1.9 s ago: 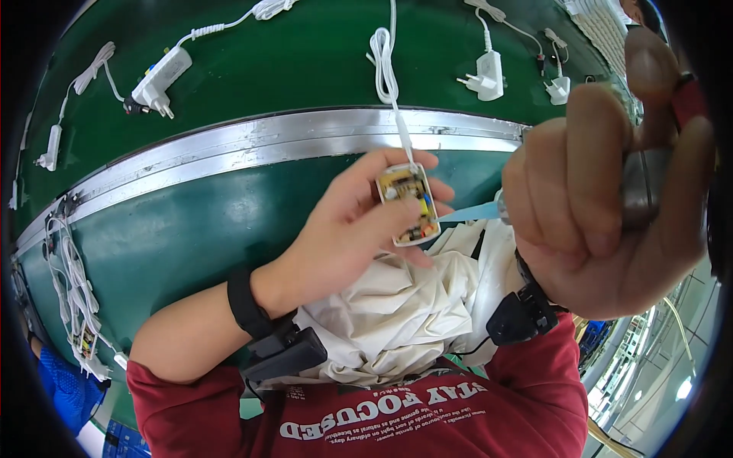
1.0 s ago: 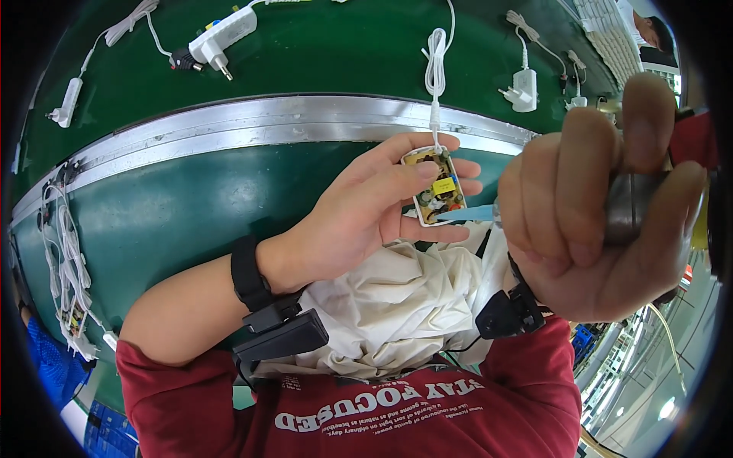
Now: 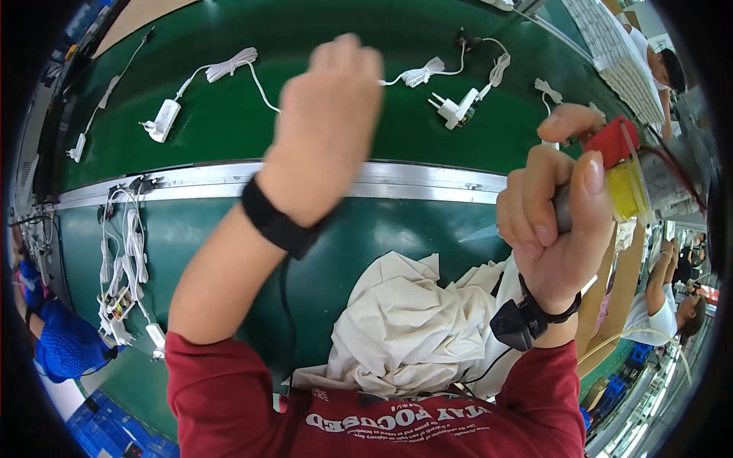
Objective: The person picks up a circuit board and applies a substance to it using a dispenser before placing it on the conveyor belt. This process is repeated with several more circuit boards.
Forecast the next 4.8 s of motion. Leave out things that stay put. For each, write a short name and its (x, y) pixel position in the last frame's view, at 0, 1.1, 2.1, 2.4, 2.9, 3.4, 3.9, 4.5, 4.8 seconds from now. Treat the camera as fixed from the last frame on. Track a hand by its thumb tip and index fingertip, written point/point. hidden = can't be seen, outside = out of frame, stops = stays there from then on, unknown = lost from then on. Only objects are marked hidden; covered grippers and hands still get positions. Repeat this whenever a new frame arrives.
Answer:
glue dispenser with blue nozzle: (607, 197) (549, 164) (537, 207) (541, 211) (532, 214) (600, 230) (631, 265) (613, 280) (615, 198)
white adapter with circuit board: hidden (441, 227) (418, 225) (421, 223) (421, 228) (473, 187) (499, 150) stops
white adapter with circuit board: (164, 120) (164, 120) (164, 120) (164, 120) (164, 120) (164, 120) (164, 120) (313, 82) (422, 236)
left hand: (371, 94)/(367, 73) (450, 249)/(463, 215) (427, 227)/(443, 203) (426, 214)/(445, 200) (423, 208)/(450, 202) (477, 178)/(488, 160) (438, 136)/(426, 70) (299, 100)/(295, 84) (426, 223)/(440, 205)
right hand: (599, 144)/(543, 122) (567, 126)/(506, 108) (564, 165)/(502, 137) (560, 167)/(502, 140) (541, 164)/(477, 133) (586, 211)/(518, 153) (615, 221)/(560, 178) (596, 234)/(540, 188) (600, 137)/(542, 125)

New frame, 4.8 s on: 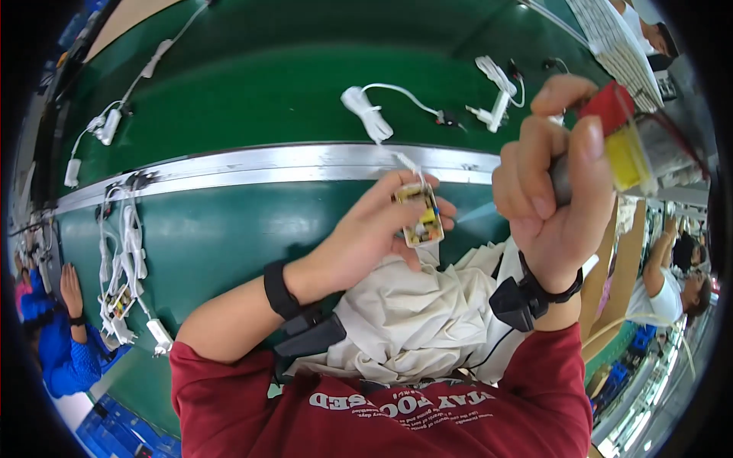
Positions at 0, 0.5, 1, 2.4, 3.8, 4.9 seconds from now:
glue dispenser with blue nozzle: (609, 164) (562, 160) (568, 161) (576, 183) (591, 187) (573, 213)
white adapter with circuit board: (419, 215) (433, 235) (428, 233) (425, 228) (427, 231) (421, 231)
left hand: (420, 199)/(435, 182) (440, 242)/(454, 207) (438, 238)/(451, 207) (434, 226)/(447, 202) (435, 230)/(449, 206) (422, 227)/(443, 196)
right hand: (588, 100)/(530, 92) (555, 102)/(490, 99) (563, 115)/(504, 107) (583, 154)/(521, 131) (580, 135)/(520, 124) (555, 168)/(511, 156)

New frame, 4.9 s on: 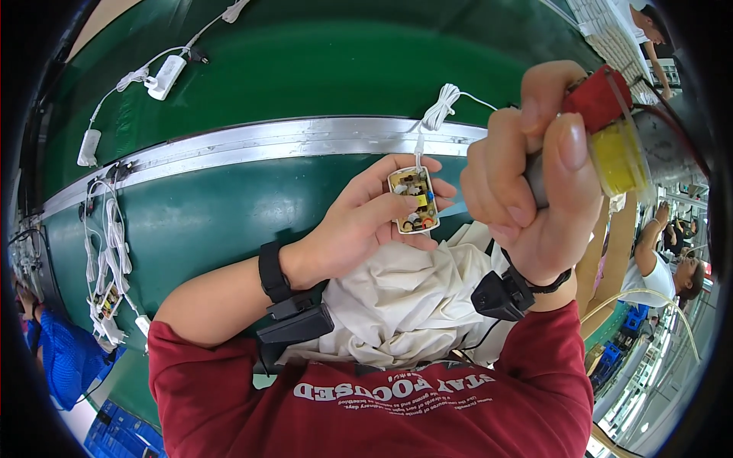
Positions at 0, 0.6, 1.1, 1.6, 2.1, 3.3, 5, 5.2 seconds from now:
glue dispenser with blue nozzle: (601, 163) (593, 189) (612, 175) (692, 267) (698, 223) (665, 123) (625, 115) (625, 117)
white adapter with circuit board: (413, 199) (413, 209) (415, 207) (409, 11) (387, 0) (387, 0) hidden hidden
white adapter with circuit board: (166, 77) (166, 77) (166, 77) (166, 77) (151, 37) (454, 197) (448, 209) (451, 211)
left hand: (414, 198)/(435, 165) (410, 187)/(440, 167) (411, 184)/(441, 166) (447, 102)/(442, 43) (186, 37)/(176, 18) (443, 176)/(450, 166) (457, 220)/(463, 186) (459, 220)/(465, 187)
right hand: (579, 106)/(520, 99) (572, 131)/(501, 114) (593, 134)/(499, 88) unknown

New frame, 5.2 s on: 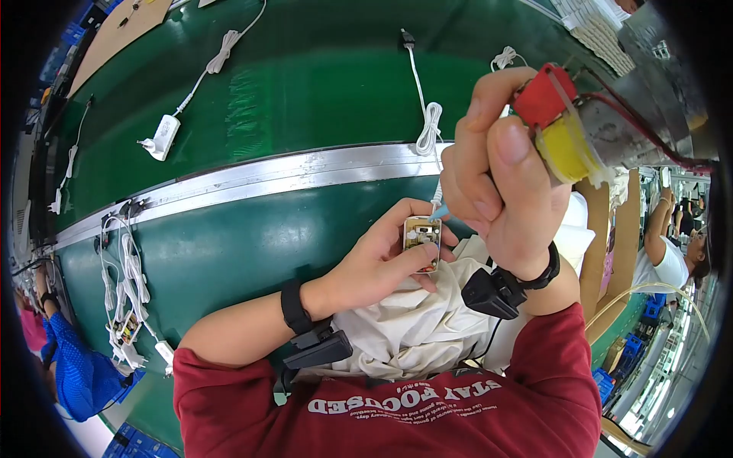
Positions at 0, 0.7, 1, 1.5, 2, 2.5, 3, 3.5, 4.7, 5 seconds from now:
glue dispenser with blue nozzle: (557, 155) (560, 160) (565, 162) (578, 160) (575, 159) (563, 175) (534, 217) (522, 228) (618, 292) (614, 336)
white adapter with circuit board: (421, 244) (424, 243) (425, 243) (424, 245) (426, 246) (416, 235) (408, 224) (413, 225) (468, 127) (479, 103)
right hand: (509, 125)/(475, 111) (509, 137)/(476, 115) (513, 138)/(476, 115) (546, 108)/(491, 101) (536, 97)/(489, 104) (538, 150)/(481, 140) (507, 147)/(454, 146) (495, 178)/(446, 174) (610, 253)/(514, 164) (612, 292)/(505, 199)

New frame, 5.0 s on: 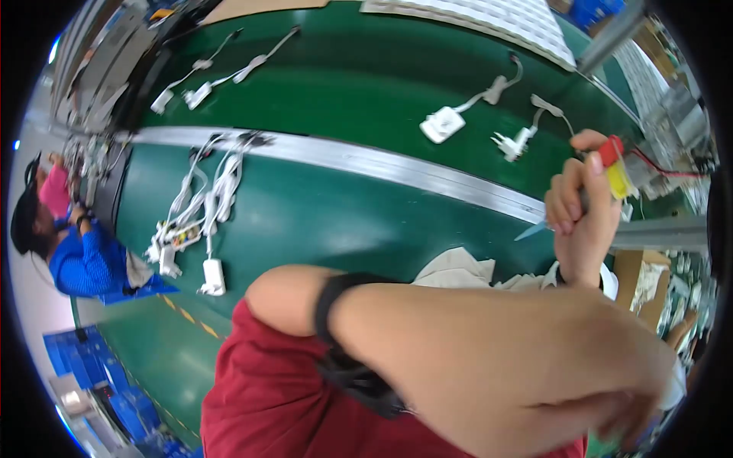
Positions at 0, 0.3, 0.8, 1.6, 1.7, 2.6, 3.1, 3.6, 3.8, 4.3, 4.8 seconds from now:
glue dispenser with blue nozzle: (610, 185) (598, 219) (591, 232) (589, 220) (621, 189) (629, 162) (586, 151) (578, 150) (571, 153) (573, 153) (577, 154)
white adapter with circuit board: (442, 124) (442, 124) (442, 124) (442, 124) (442, 124) (510, 194) (506, 230) (505, 229) (501, 220) stops
right hand: (597, 150)/(574, 139) (582, 180)/(560, 167) (575, 197)/(551, 182) (569, 186)/(540, 171) (601, 170)/(580, 163) (618, 136)/(600, 132) (573, 124)/(556, 127) (564, 120)/(547, 124) (562, 125)/(544, 131) (570, 136)/(550, 141) (576, 143)/(556, 148)

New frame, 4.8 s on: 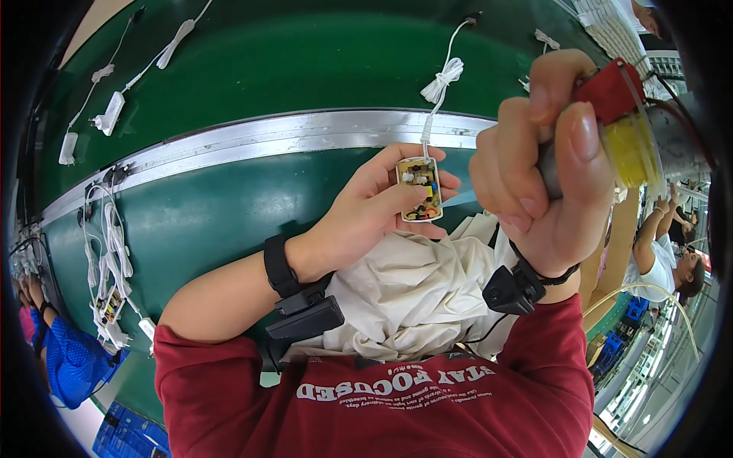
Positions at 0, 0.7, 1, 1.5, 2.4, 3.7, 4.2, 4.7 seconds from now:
glue dispenser with blue nozzle: (616, 155) (612, 168) (609, 166) (614, 176) (619, 187) (612, 222) (649, 194) (676, 184)
white adapter with circuit board: (419, 189) (418, 191) (418, 192) (419, 195) (423, 199) hidden (428, 196) (437, 207)
right hand: (618, 116)/(542, 116) (586, 113)/(527, 104) (582, 107)/(524, 99) (587, 121)/(532, 109) (592, 143)/(536, 119) (590, 169)/(536, 139) (643, 129)/(579, 118) (683, 140)/(608, 78)

